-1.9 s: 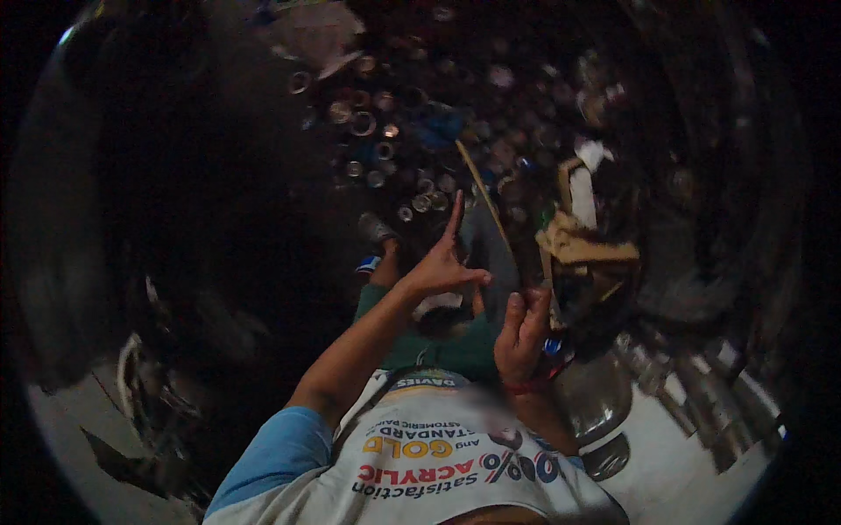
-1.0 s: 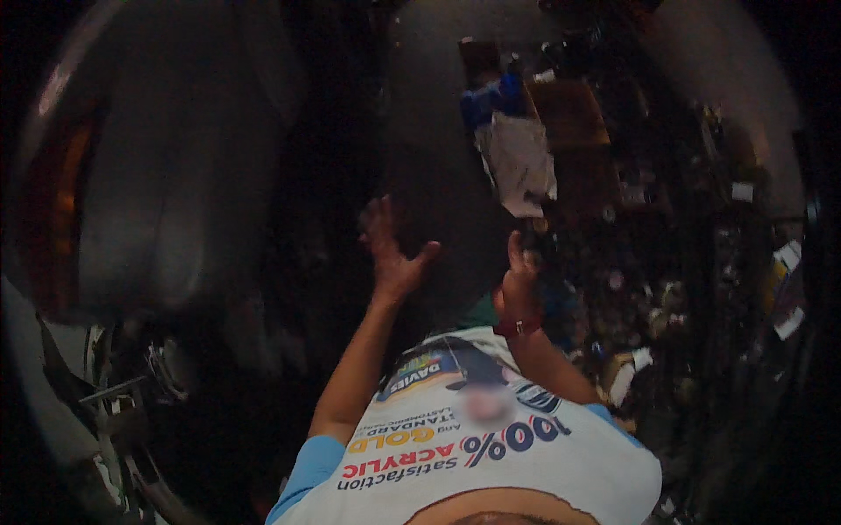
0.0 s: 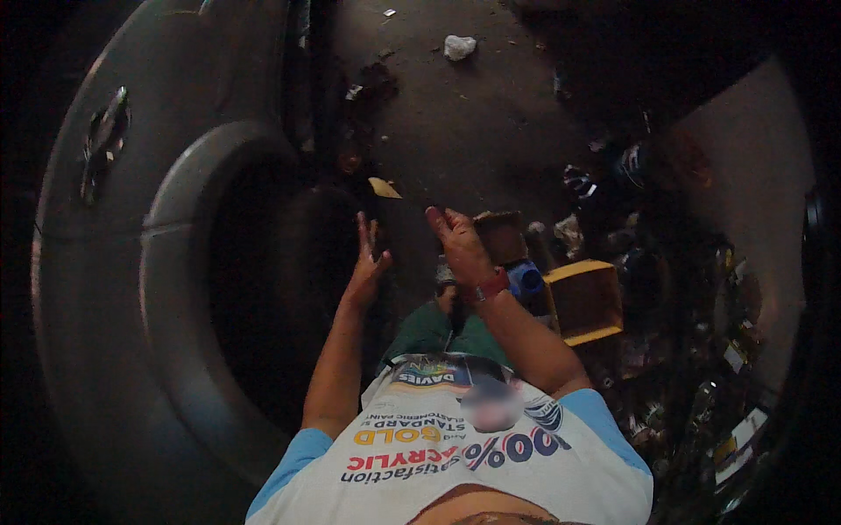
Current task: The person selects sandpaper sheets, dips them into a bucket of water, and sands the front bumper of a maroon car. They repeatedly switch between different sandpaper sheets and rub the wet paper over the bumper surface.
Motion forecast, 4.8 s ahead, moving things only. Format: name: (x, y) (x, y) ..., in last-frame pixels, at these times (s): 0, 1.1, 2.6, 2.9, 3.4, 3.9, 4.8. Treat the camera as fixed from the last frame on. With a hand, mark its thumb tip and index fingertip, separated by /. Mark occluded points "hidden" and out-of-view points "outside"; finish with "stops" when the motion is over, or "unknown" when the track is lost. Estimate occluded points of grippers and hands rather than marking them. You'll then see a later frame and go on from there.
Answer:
gray sandpaper with yellow backing: (407, 243) outside outside outside outside outside outside
left hand: (396, 236)/(365, 207) outside outside outside outside outside outside
right hand: (428, 205)/(423, 209) outside outside outside outside outside outside

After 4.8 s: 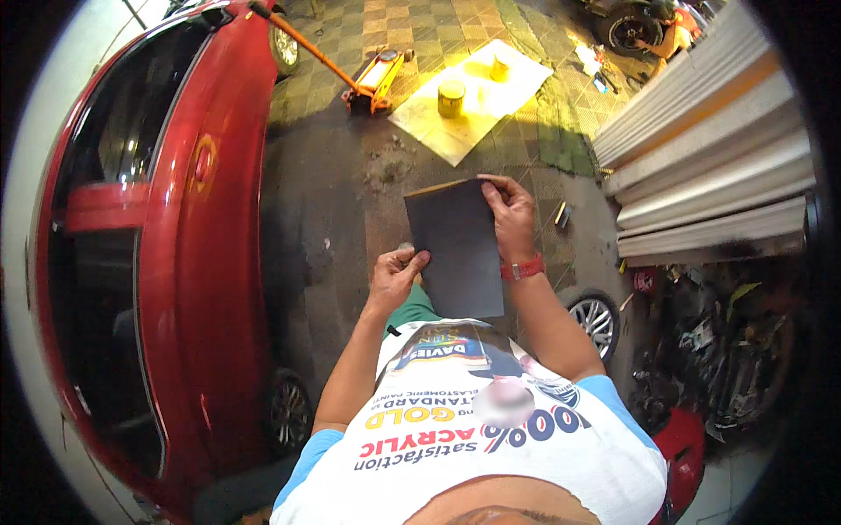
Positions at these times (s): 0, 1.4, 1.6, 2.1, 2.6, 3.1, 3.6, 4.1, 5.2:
gray sandpaper with yellow backing: (456, 247) outside outside outside outside outside outside outside outside
left hand: (426, 255)/(417, 273) outside outside outside outside outside outside outside outside
right hand: (483, 184)/(479, 178) outside outside outside outside outside outside outside outside

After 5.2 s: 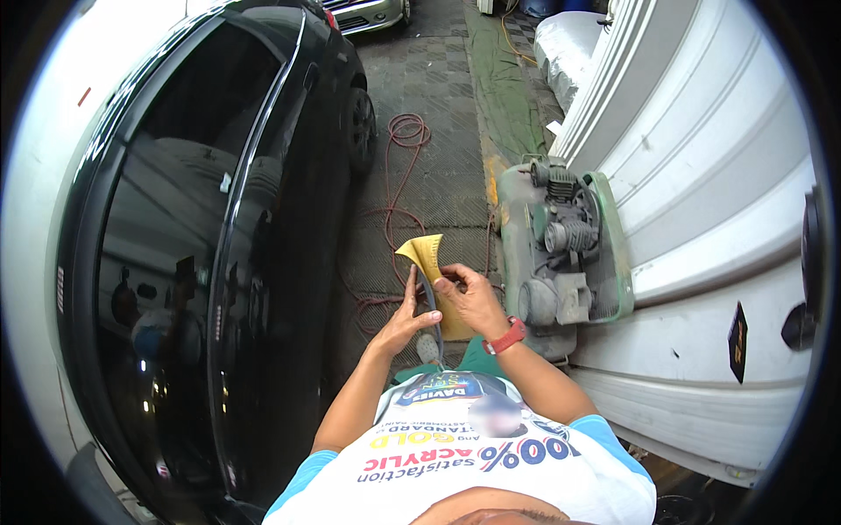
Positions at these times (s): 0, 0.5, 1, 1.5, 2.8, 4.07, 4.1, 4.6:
gray sandpaper with yellow backing: (431, 278) (409, 138) (443, 52) outside outside outside outside outside
left hand: (439, 319)/(413, 268) (398, 118)/(404, 109) (436, 42)/(433, 41) outside outside outside outside outside
right hand: (433, 281)/(440, 273) (422, 116)/(421, 119) (450, 33)/(445, 22) outside outside outside outside outside

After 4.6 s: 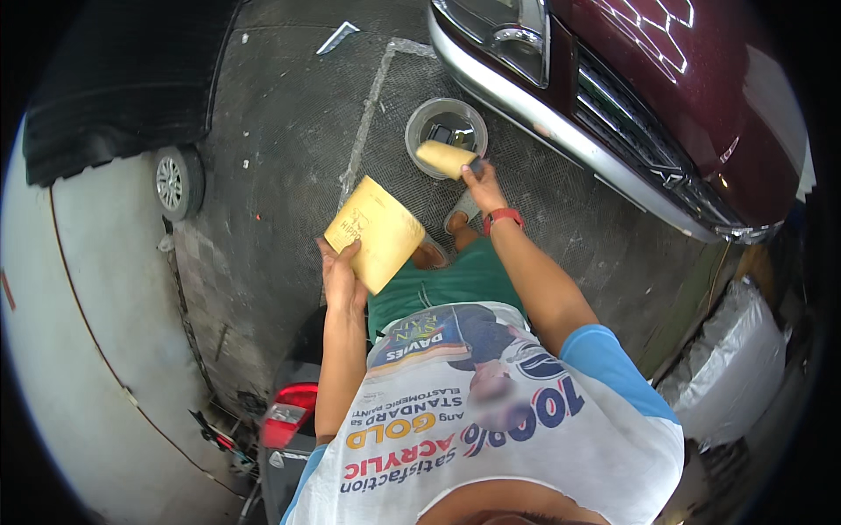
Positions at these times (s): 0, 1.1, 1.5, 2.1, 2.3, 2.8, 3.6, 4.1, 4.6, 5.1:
gray sandpaper with yellow backing: (376, 234) (435, 154) (445, 146) (442, 152) (444, 151) (432, 151) (432, 155) (427, 167) (451, 160) (437, 154)
half sheet of gray and yellow sandpaper: (447, 160) (426, 146) stops
quarter sheet of yellow-backed sandpaper: hidden hidden hidden hidden hidden hidden hidden (413, 165) (408, 142) hidden
left hand: (357, 240)/(329, 228) (435, 147)/(432, 135) (445, 140)/(446, 136) (438, 145)/(437, 148) (438, 151)/(433, 155) (430, 139)/(430, 133) (429, 144)/(429, 143) (432, 156)/(431, 154) (400, 127)/(402, 130) (374, 142)/(373, 140)
right hand: (460, 167)/(480, 160) (442, 154)/(445, 150) (459, 142)/(456, 144) (456, 148)/(455, 151) (457, 147)/(456, 149) (438, 150)/(441, 151) (446, 152)/(451, 149) (434, 157)/(435, 156) (461, 155)/(461, 153) (442, 154)/(444, 151)

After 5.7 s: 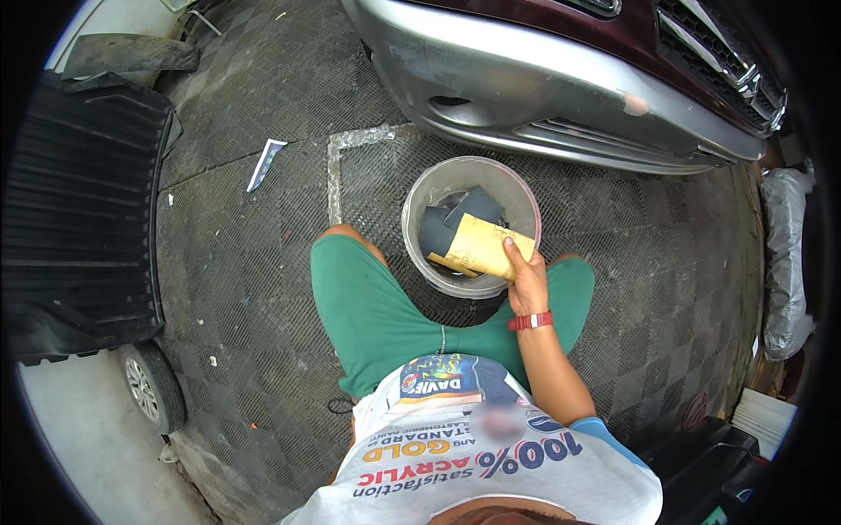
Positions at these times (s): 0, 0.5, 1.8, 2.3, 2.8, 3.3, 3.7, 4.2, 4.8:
gray sandpaper with yellow backing: (489, 247) (479, 249) (478, 240) (443, 256) (450, 229) (451, 239) (453, 236) (459, 216) (473, 227)
left hand: (330, 387)/(353, 389) (332, 385)/(353, 388) (327, 382)/(342, 387) (425, 256)/(423, 233) (425, 233)/(425, 215) (436, 236)/(433, 223) (440, 231)/(437, 224) (451, 246)/(448, 240) (453, 247)/(448, 242)
right hand: (507, 239)/(504, 234) (497, 239)/(495, 234) (485, 253)/(495, 228) (459, 242)/(451, 221) (474, 229)/(470, 219) (469, 231)/(476, 216) (469, 229)/(473, 212) (466, 199)/(468, 196) (468, 229)/(467, 224)

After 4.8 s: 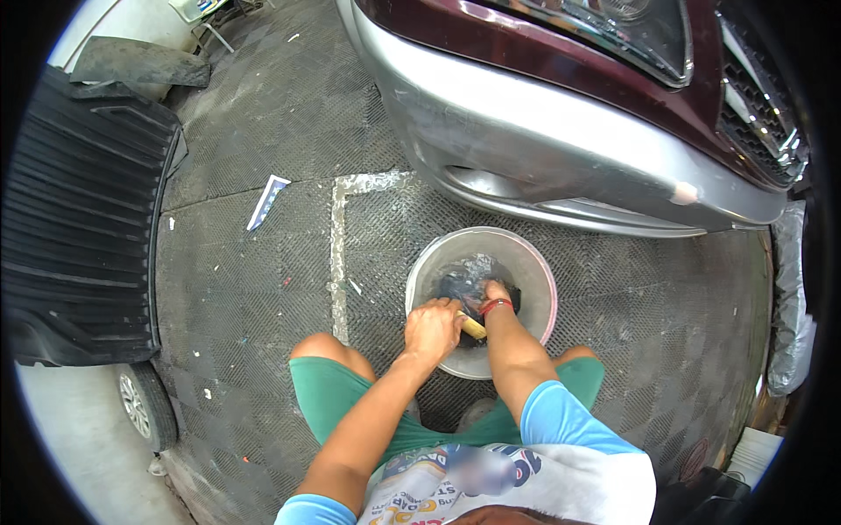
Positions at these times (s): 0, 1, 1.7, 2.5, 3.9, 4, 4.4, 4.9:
gray sandpaper with yellow backing: (484, 280) (583, 182) (466, 140) (453, 148) (533, 177) (504, 169) (498, 173) (447, 152)
left hand: (463, 317)/(457, 310) (451, 299)/(449, 294) stops
right hand: (477, 281)/(476, 276) (558, 203)/(549, 151) (473, 168)/(439, 117) (461, 181)/(427, 121) (536, 214)/(508, 151) (504, 207)/(486, 143) (500, 208)/(475, 144) (457, 192)/(425, 133)

